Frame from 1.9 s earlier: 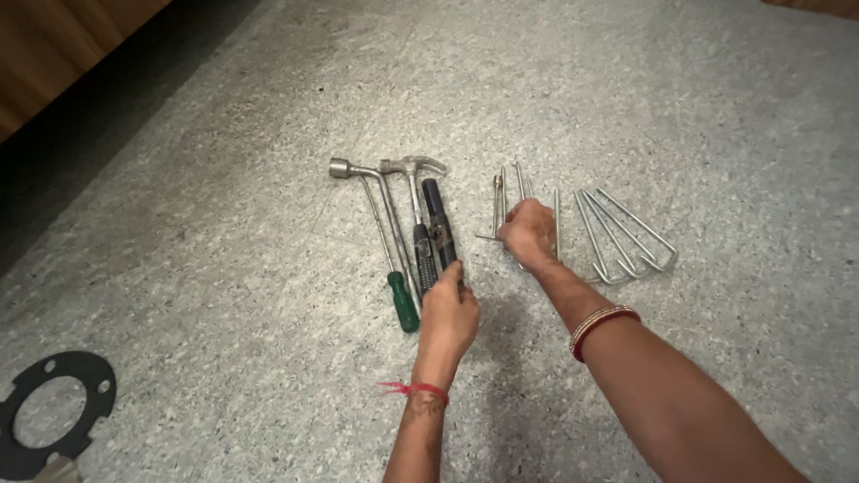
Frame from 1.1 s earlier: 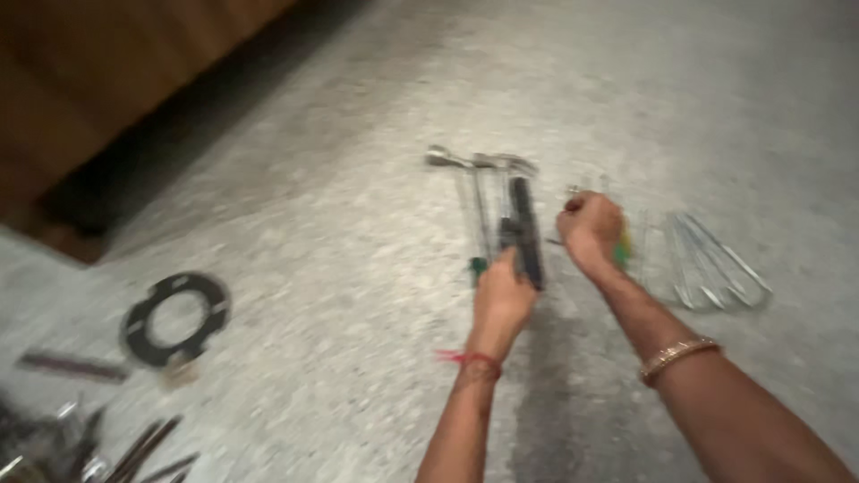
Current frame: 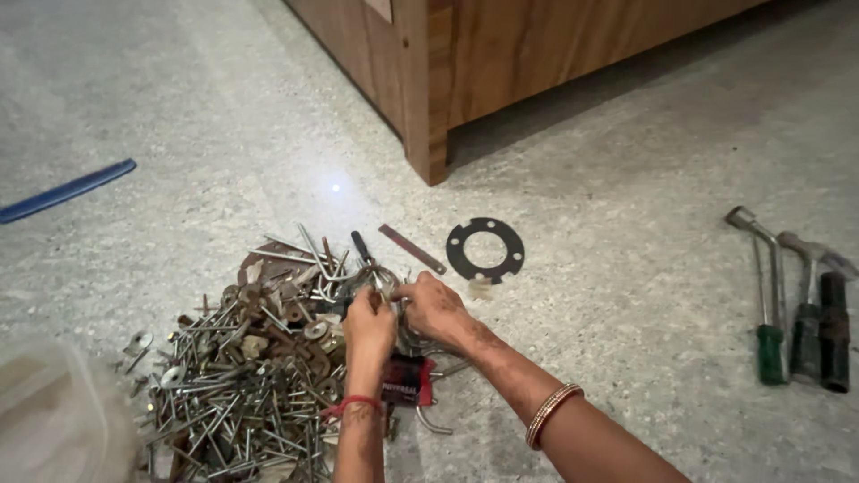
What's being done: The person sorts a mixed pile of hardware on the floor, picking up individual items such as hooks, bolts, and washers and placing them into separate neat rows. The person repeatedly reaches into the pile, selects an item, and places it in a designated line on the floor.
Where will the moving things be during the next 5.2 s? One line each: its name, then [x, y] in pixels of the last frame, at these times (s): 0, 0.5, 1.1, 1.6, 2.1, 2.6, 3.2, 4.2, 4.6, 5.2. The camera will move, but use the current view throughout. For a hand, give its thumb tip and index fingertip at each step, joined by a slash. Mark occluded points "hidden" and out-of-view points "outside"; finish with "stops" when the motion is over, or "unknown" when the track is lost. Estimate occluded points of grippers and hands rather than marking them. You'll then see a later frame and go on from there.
small black-handled screwdriver: [364, 251] [364, 251] [360, 234] [423, 233] [475, 232] [632, 240] [852, 322] outside outside outside
dark tarnished J-hook: [366, 273] [362, 270] hidden hidden [410, 274] stops
left hand: [382, 302]/[375, 291] [366, 298]/[360, 285] [356, 285]/[346, 268] [401, 283]/[387, 264] [481, 253]/[463, 229] [613, 248]/[604, 216] [799, 330]/[796, 299] [829, 341]/[823, 313] [734, 299]/[723, 270] [467, 298]/[460, 276]
right hand: [411, 307]/[394, 298] [383, 278]/[382, 269] [364, 259]/[360, 254] [407, 244]/[420, 228] [489, 257]/[483, 237] [615, 254]/[620, 243] [830, 326]/[852, 327] outside [744, 281]/[745, 277] [486, 299]/[487, 291]

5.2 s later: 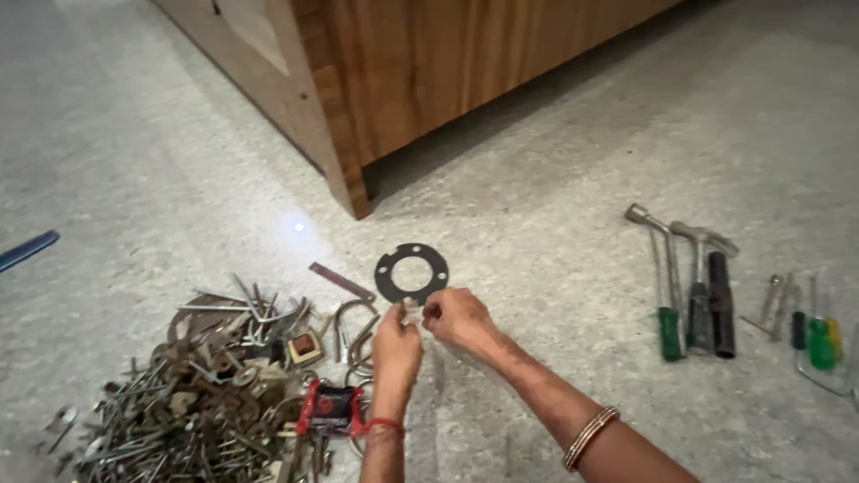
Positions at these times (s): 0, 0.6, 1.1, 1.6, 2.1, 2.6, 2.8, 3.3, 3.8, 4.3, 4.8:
rusty brown J-hook: [390, 364] [385, 365] [378, 328] [460, 278] [562, 267] [640, 282] [646, 277] [600, 269] [603, 262] [604, 254] [605, 264]
left hand: [408, 323]/[402, 302] [354, 336]/[343, 320] [363, 332]/[359, 313] [445, 310]/[451, 303] [549, 297]/[556, 288] [626, 306]/[630, 285] [646, 306]/[654, 283] [609, 298]/[612, 273] [578, 301]/[576, 279] [559, 276]/[559, 252] [484, 217]/[467, 210]
right hand: [425, 321]/[427, 314] [403, 348]/[394, 349] [403, 323]/[397, 322] [479, 278]/[484, 270] [563, 282]/[562, 283] [639, 298]/[634, 297] [638, 296]/[637, 297] [603, 283]/[603, 284] [606, 270]/[611, 275] [600, 265]/[607, 266] [494, 219]/[494, 217]

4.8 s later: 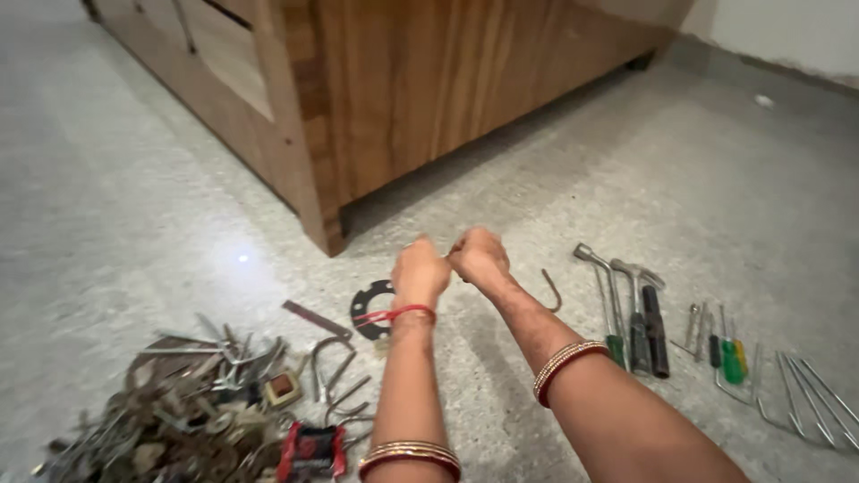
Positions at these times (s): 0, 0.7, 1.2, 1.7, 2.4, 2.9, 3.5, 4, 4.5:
silver J-hook: hidden [323, 377] [334, 372] [363, 321] [556, 288] [585, 304] stops
left hand: [443, 259]/[428, 252] [316, 385]/[306, 386] [317, 385]/[311, 387] [359, 343]/[359, 350] [525, 314]/[524, 299] [577, 333]/[573, 317] [555, 331]/[548, 314] [457, 320]/[447, 305] [309, 375]/[306, 368]
right hand: [452, 260]/[452, 258] [322, 396]/[326, 390] [327, 399]/[336, 394] [361, 330]/[371, 336] [551, 303]/[552, 302] [587, 312]/[589, 314] [582, 317]/[588, 317] [493, 294]/[492, 295] [343, 362]/[345, 357]

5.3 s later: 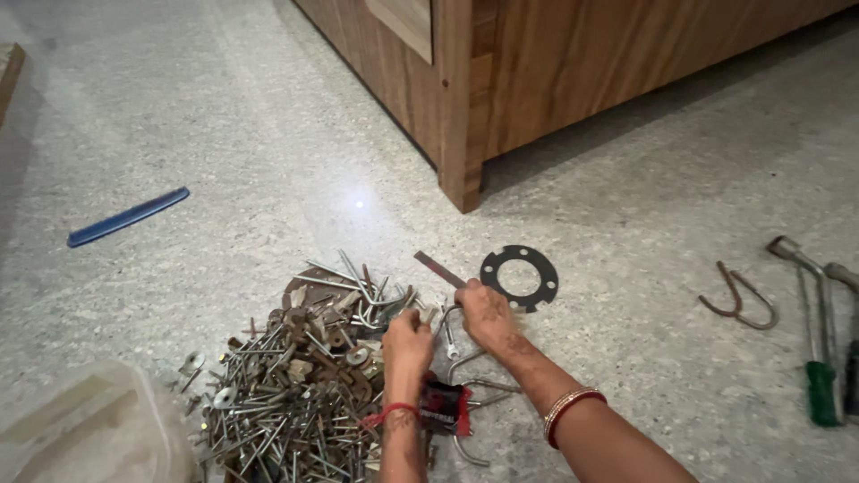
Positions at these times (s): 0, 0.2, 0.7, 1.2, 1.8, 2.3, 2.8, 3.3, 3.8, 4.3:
dark tarnished J-hook: [452, 310] [462, 303] [650, 271] [801, 310] [788, 318] [786, 311] [803, 326] stops
silver J-hook: [489, 401] [489, 401] hidden hidden hidden hidden hidden [496, 401] [491, 372] [530, 322]
left hand: [422, 323]/[416, 312] [430, 321]/[424, 311] [595, 297]/[588, 282] [771, 349]/[763, 328] [773, 365]/[763, 346] [730, 350]/[720, 331] [562, 326]/[554, 309] [458, 344]/[450, 331] [461, 344]/[455, 332] [497, 317]/[498, 332]
right hand: [467, 304]/[458, 301] [484, 302]/[478, 300] [655, 283]/[656, 281] [805, 328]/[807, 321] [798, 331]/[801, 331] [795, 324]/[799, 323] [614, 303]/[609, 299] [490, 391]/[491, 375] [511, 372]/[510, 360] [553, 327]/[549, 315]

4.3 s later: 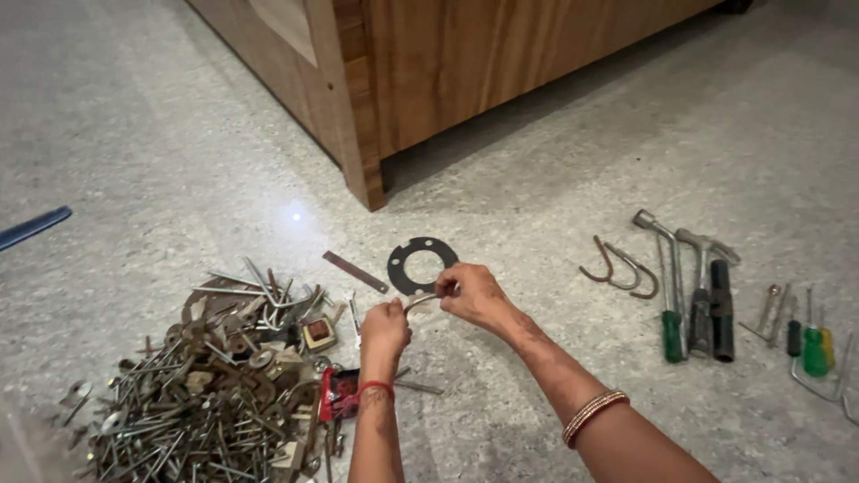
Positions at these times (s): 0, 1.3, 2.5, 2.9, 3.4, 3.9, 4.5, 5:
silver J-hook: [421, 299] [582, 256] [591, 227] [585, 239] stops
silver J-hook: [379, 341] [379, 341] [379, 341] [379, 341] [379, 341] [391, 333] [465, 256] [569, 234]
left hand: [399, 301]/[403, 315] [575, 273]/[561, 261] [540, 273]/[532, 264] [424, 291]/[418, 284] [366, 315]/[356, 306] [362, 317]/[352, 306] [430, 274]/[418, 263] [499, 268]/[490, 257]
right hand: [443, 301]/[439, 290] [590, 262]/[589, 261] [568, 241]/[568, 244] [433, 281]/[435, 279] [388, 374]/[391, 361] [390, 367]/[402, 355] [477, 258]/[479, 255] [572, 245]/[575, 240]

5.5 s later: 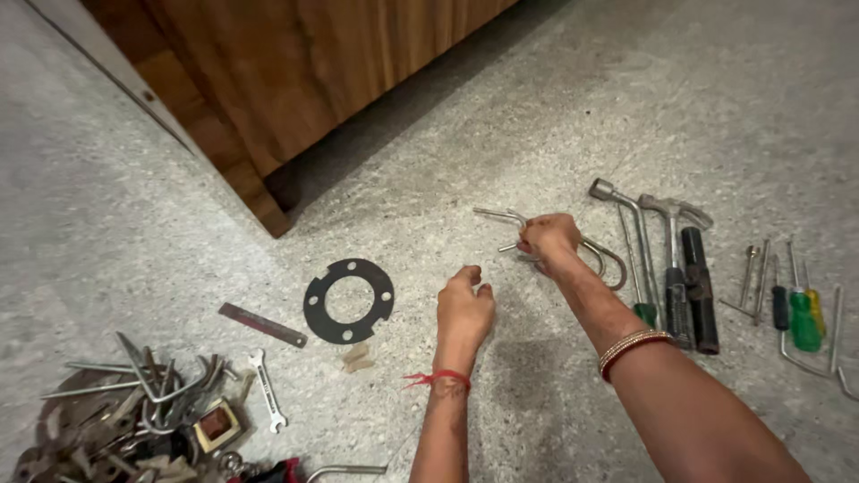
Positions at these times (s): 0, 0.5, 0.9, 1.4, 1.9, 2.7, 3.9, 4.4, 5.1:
silver J-hook: [513, 223] [510, 225] [500, 218] [494, 240] [494, 240] [494, 240] [494, 240] [494, 240] hidden
silver J-hook: [342, 470] [342, 470] [342, 470] [342, 470] [314, 467] [317, 412] [413, 288] [459, 227] [469, 219]
left hand: [485, 285]/[476, 268] [492, 284]/[484, 270] [467, 286]/[458, 269] [341, 352]/[332, 335] [285, 436]/[271, 412] [314, 413]/[299, 408] [405, 323]/[393, 323] [454, 277]/[443, 260] [470, 277]/[459, 260]
right hand: [523, 231]/[523, 230] [522, 236]/[525, 234] [511, 227]/[511, 223] [358, 297]/[358, 291] [325, 457]/[317, 445] [347, 412]/[332, 402] [421, 303]/[423, 293] [468, 240]/[470, 229] [483, 226]/[480, 218]

